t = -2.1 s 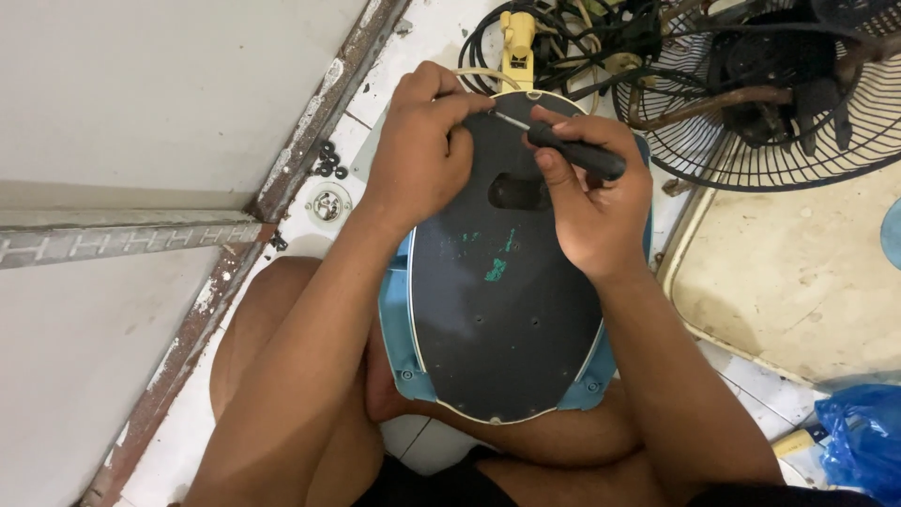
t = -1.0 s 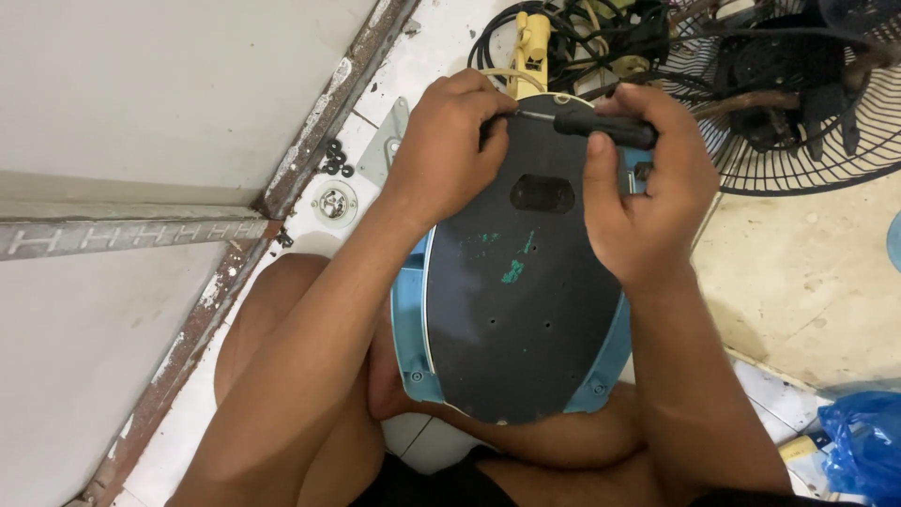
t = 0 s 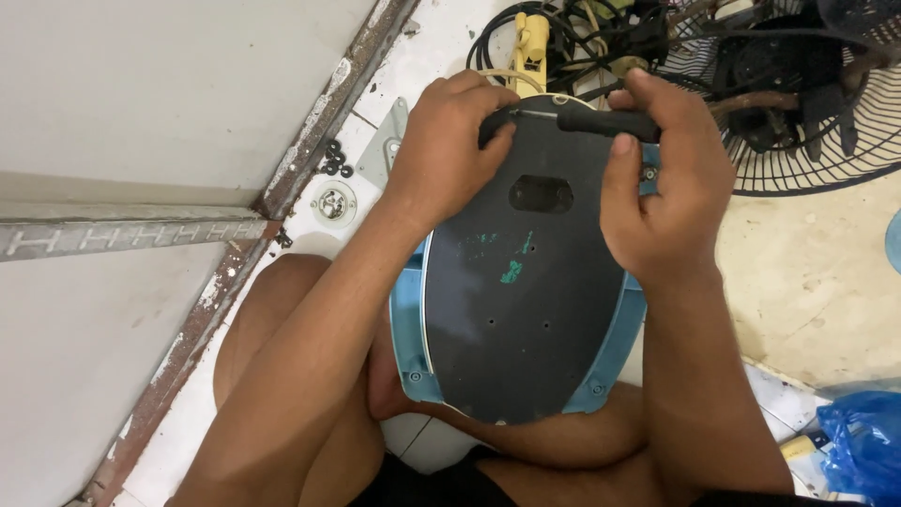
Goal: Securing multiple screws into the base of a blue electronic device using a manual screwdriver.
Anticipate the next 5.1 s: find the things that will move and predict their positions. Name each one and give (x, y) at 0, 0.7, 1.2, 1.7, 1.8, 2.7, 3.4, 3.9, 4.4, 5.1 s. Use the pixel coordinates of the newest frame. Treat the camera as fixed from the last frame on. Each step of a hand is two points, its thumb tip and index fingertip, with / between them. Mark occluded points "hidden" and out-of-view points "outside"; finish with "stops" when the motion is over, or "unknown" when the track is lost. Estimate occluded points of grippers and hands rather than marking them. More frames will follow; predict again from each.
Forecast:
blue device base with black oval plate: (521, 258) (523, 257) (534, 254) (529, 241) (526, 251) (526, 254) (522, 256) (518, 254) (525, 254) (529, 256)
black-handled screwdriver: (588, 121) (591, 127) (584, 124) (578, 56) (565, 78) (540, 79) (499, 74) (538, 54) (556, 68) (553, 82)
small metal screw: (512, 111) (513, 109) (527, 91) stops
left hand: (504, 134)/(512, 107) (507, 131)/(514, 107) (479, 153)/(460, 33) (436, 262)/(414, 158) (450, 260)/(417, 169) (445, 258)/(415, 168) (441, 262)/(409, 168) (436, 260)/(406, 166) (438, 258)/(411, 167) (442, 259)/(414, 166)
right hand: (622, 140)/(635, 79) (613, 138)/(634, 94) (580, 138)/(612, 119) (593, 39)/(665, 42) (571, 30)/(666, 114) (543, 41)/(600, 51) (524, 71)/(500, 34) (573, 51)/(570, 16) (562, 40)/(656, 68) (566, 55)/(649, 82)

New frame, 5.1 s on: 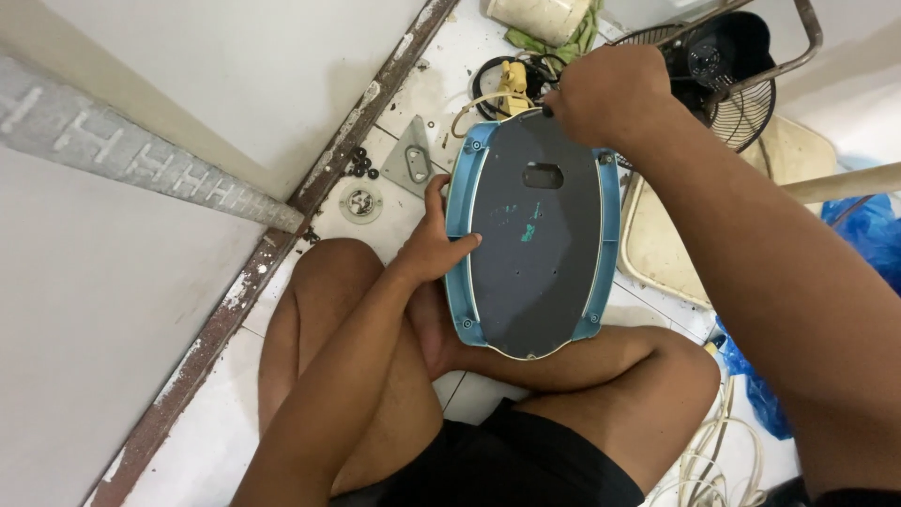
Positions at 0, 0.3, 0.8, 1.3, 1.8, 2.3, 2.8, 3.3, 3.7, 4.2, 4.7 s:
blue device base with black oval plate: (534, 228) (533, 227) (534, 227) (535, 225) (539, 228) (543, 228) (538, 219) (536, 221) (542, 222) (543, 222) (516, 231)
black-handled screwdriver: (548, 110) (548, 107) (549, 103) (549, 98) (565, 105) (562, 100) (606, 125) (640, 159) (628, 167) (629, 168) (616, 168)
left hand: (468, 239)/(444, 172) (468, 240)/(443, 172) (470, 240)/(444, 172) (473, 239)/(445, 171) (473, 239)/(450, 172) (478, 236)/(454, 167) (482, 226)/(452, 167) (479, 226)/(447, 158) (517, 172)/(526, 119) (538, 109)/(541, 110) (371, 173)/(371, 153)
right hand: (557, 94)/(602, 109) (551, 91)/(599, 109) (522, 80)/(573, 80) (571, 102)/(544, 72) (577, 114)/(559, 81) (559, 121)/(560, 75) (598, 133)/(603, 109) (624, 153)/(631, 167) (609, 154)/(611, 180) (611, 157)/(615, 181) (596, 159)/(605, 181)

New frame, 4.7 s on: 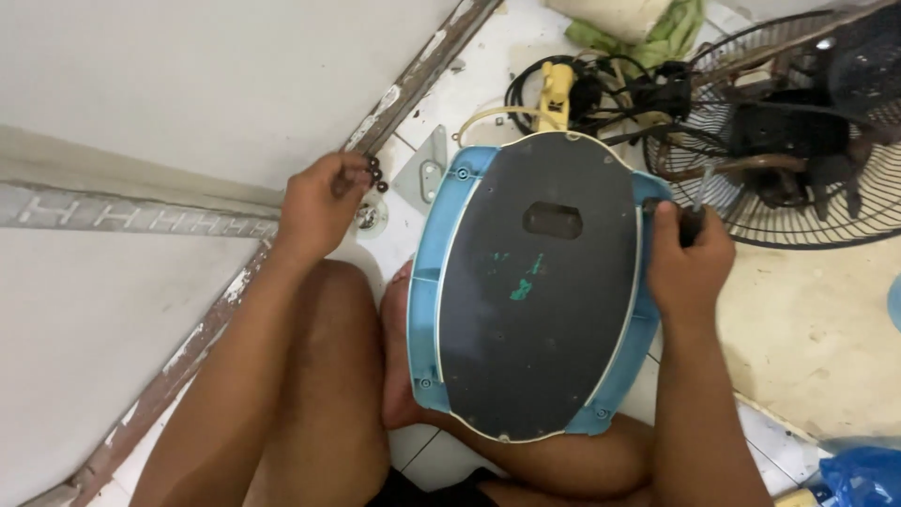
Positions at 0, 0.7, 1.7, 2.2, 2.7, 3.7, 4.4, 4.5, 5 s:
blue device base with black oval plate: (535, 279) (541, 280) (537, 282) (538, 282) (535, 283) (544, 295) stops
black-handled screwdriver: (690, 221) (692, 219) (689, 217) (690, 219) (674, 227) (556, 355) (590, 348) (596, 349) (577, 360)
small metal screw: hidden hidden hidden hidden (513, 352) (509, 354) (531, 338) (539, 338) (516, 356)
left hand: (365, 192)/(366, 169) (330, 222)/(336, 208) (339, 225)/(344, 221) (334, 225)/(340, 225) (500, 352)/(507, 344) (519, 338)/(519, 343) (517, 338)/(520, 338) stops
right hand: (664, 204)/(669, 236) (666, 206)/(669, 228) (661, 207)/(668, 227) (664, 209)/(668, 228) (652, 226)/(662, 241) (532, 358)/(529, 334) (570, 358)/(571, 341) (578, 355)/(579, 342) (567, 370)/(566, 354)

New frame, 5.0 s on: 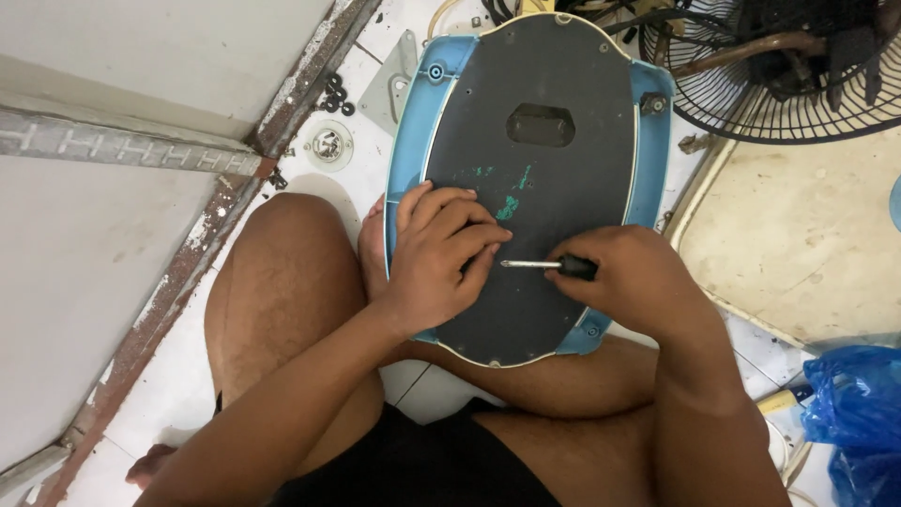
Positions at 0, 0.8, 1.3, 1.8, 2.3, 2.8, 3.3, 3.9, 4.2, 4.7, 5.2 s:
black-handled screwdriver: (569, 265) (591, 270) (599, 309) (601, 302) (606, 290) (603, 284) (600, 280) (598, 278) (588, 287) stops
small metal screw: (504, 263) (545, 272) stops
left hand: (497, 239)/(509, 237) (507, 267)/(526, 233) (506, 278)/(541, 253) stops
right hand: (558, 275)/(557, 260) (595, 293)/(587, 256) (608, 333)/(605, 302) (611, 325)/(606, 299) (619, 319)/(604, 298) (596, 313)/(617, 271) (612, 308)/(603, 272) (603, 280)/(621, 266) (615, 322)/(588, 294) (594, 313)/(597, 297) (569, 298)/(595, 278)

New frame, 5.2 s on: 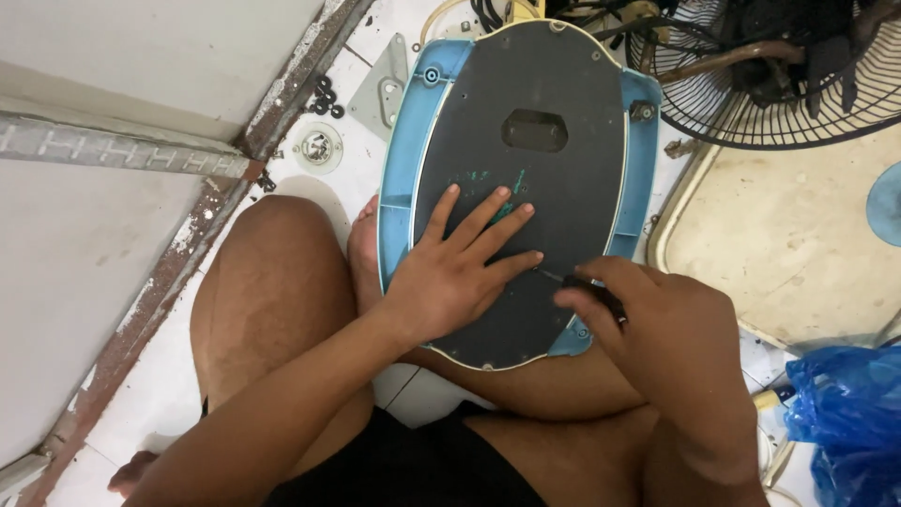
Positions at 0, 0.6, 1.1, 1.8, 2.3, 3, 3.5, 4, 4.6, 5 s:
black-handled screwdriver: (583, 286) (586, 293) (584, 290) (593, 299) (649, 301) (634, 182) (590, 233) (554, 259) (567, 263) (525, 270)
left hand: (501, 278)/(532, 251) (506, 279)/(534, 253) (502, 282)/(536, 255) (501, 285)/(536, 257) (510, 296)/(537, 270) (516, 297)/(537, 264) (512, 264)/(514, 216) (511, 243)/(507, 232) (462, 202)/(386, 122) (466, 198)/(411, 144)
right hand: (564, 298)/(590, 277) (602, 327)/(583, 285) (590, 316)/(590, 303) (567, 322)/(580, 288) (694, 218)/(682, 205) (674, 194)/(689, 162) (587, 238)/(613, 214) (503, 260)/(515, 241) (519, 247)/(531, 236) (470, 233)/(487, 240)

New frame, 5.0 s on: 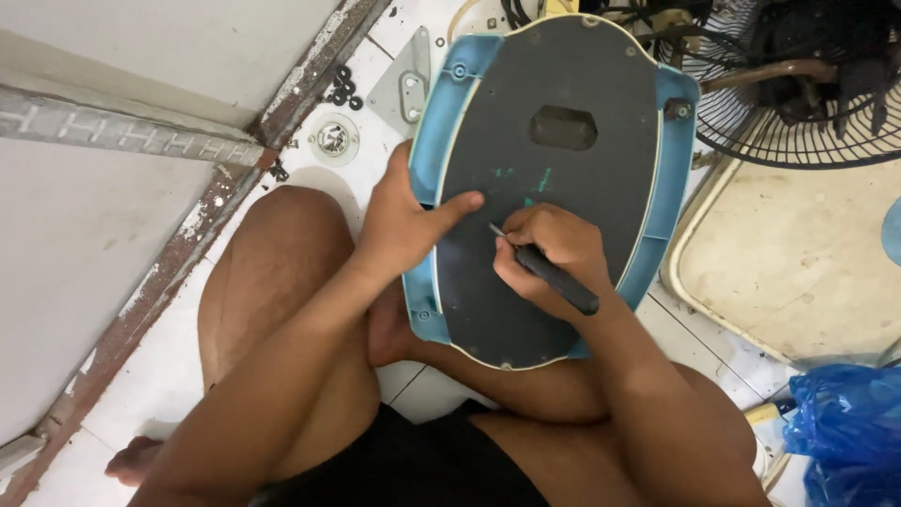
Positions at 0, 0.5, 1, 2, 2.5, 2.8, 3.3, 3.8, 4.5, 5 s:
black-handled screwdriver: (545, 269) (543, 264) (547, 280) (563, 275) (571, 287) (562, 289) (559, 292) (701, 236) (682, 244) (701, 233)
right hand: (492, 230)/(507, 237) (495, 228)/(508, 236) (492, 244)/(509, 252) (512, 238)/(526, 245) (511, 262)/(530, 265) (502, 262)/(522, 268) (501, 271)/(522, 272) (641, 192)/(660, 209) (623, 194)/(632, 219) (645, 187)/(656, 211)

